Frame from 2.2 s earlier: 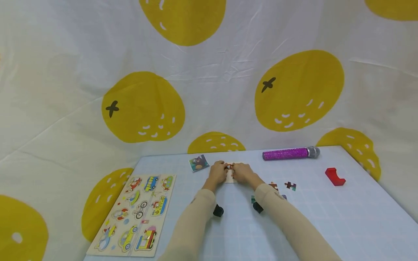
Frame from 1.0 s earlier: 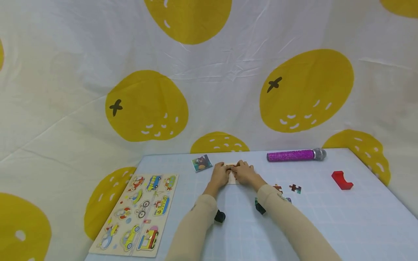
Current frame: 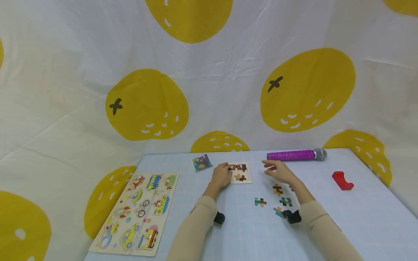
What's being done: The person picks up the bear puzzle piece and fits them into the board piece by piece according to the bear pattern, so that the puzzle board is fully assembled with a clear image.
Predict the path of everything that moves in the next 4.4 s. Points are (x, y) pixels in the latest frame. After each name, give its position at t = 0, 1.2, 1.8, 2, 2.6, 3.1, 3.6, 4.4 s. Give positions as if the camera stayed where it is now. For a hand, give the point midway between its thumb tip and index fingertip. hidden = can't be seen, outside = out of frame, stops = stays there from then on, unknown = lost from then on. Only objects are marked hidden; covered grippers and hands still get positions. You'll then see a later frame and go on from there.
dark brown and teal jigsaw piece: hidden (295, 189) (296, 189) (295, 189) (296, 189) (296, 187) (282, 162) (262, 153)
left hand: (230, 169) (238, 171) (240, 171) (242, 172) (245, 175) stops
right hand: (264, 168) (298, 192) (299, 193) (298, 192) (298, 192) (299, 190) (285, 162) (264, 153)

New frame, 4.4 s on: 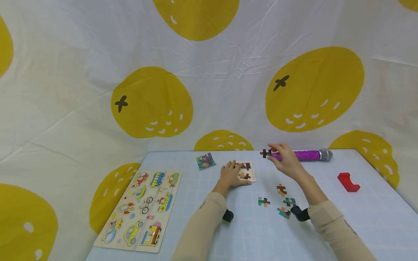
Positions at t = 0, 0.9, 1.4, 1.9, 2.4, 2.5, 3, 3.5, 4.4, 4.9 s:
dark brown and teal jigsaw piece: (266, 153) (256, 152) (257, 152) (250, 164) (248, 169) stops
right hand: (269, 153) (258, 150) (258, 150) (253, 162) (251, 167) (251, 169) (248, 172) stops

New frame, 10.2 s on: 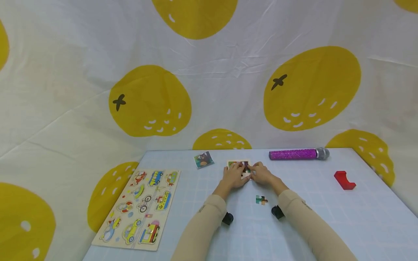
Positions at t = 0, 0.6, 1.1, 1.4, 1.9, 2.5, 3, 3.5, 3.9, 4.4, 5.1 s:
orange and brown jigsaw piece: hidden (279, 188) (279, 188) (279, 188) (279, 187) (274, 166) (266, 148) (259, 154) (250, 160) (245, 162) (249, 161)
left hand: (248, 173) (249, 174) (245, 170) (239, 174) (234, 177) (233, 176) (233, 176) (235, 175) stops
right hand: (249, 172) (254, 170) (284, 185) (280, 191) (280, 192) (275, 164) (269, 145) (260, 150) (250, 158) (246, 162) (251, 163)

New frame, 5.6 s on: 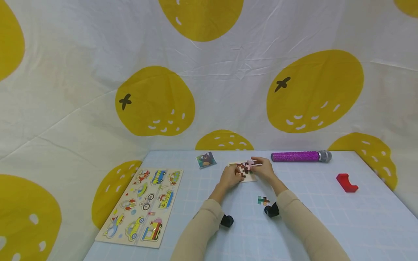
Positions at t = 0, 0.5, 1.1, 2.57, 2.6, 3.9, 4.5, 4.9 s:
orange and brown jigsaw piece: (250, 162) (248, 164) (246, 164) stops
right hand: (252, 164) (249, 165) (248, 164) (242, 171) (242, 171) (242, 170) stops

